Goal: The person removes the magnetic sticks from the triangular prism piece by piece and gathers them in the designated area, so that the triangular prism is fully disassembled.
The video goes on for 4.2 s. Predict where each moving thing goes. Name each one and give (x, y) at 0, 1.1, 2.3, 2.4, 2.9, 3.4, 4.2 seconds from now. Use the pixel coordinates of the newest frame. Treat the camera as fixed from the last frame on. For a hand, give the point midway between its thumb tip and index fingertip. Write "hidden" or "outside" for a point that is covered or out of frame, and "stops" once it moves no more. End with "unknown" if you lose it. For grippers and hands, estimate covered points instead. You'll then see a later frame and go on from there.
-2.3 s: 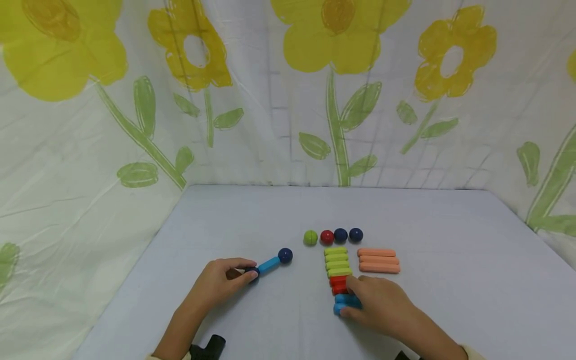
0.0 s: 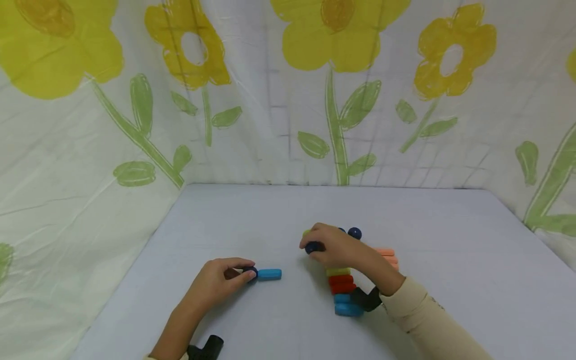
dark blue magnetic ball: (313, 247) (370, 233) stops
short blue magnetic stick: (269, 274) (270, 274) (269, 273) (270, 273) (266, 274) (279, 294) (325, 330)
right hand: (302, 254) (362, 235) (313, 252) (301, 259) (264, 275) (279, 296) (326, 334)

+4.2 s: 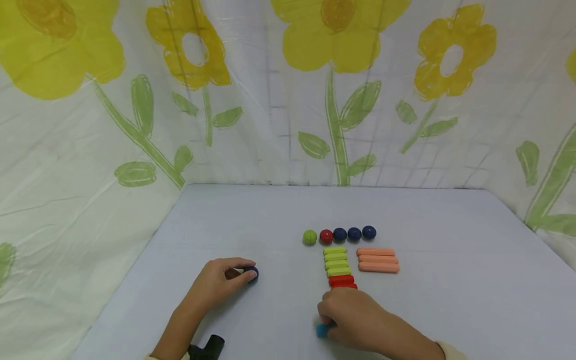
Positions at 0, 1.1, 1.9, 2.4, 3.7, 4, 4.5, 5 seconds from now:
dark blue magnetic ball: (369, 233) (369, 233) (369, 233) (369, 233) (369, 233) (369, 233) (369, 233) (362, 217)
short blue magnetic stick: (325, 330) (352, 319) stops
dark blue magnetic ball: (251, 273) (252, 273) (294, 283) (312, 276) (383, 228) (383, 231) (380, 232) hidden
left hand: (252, 270) (253, 272) (256, 281) stops
right hand: (326, 334) (345, 323) (299, 287) (305, 280) (376, 231) (376, 231) (366, 219) (355, 224)

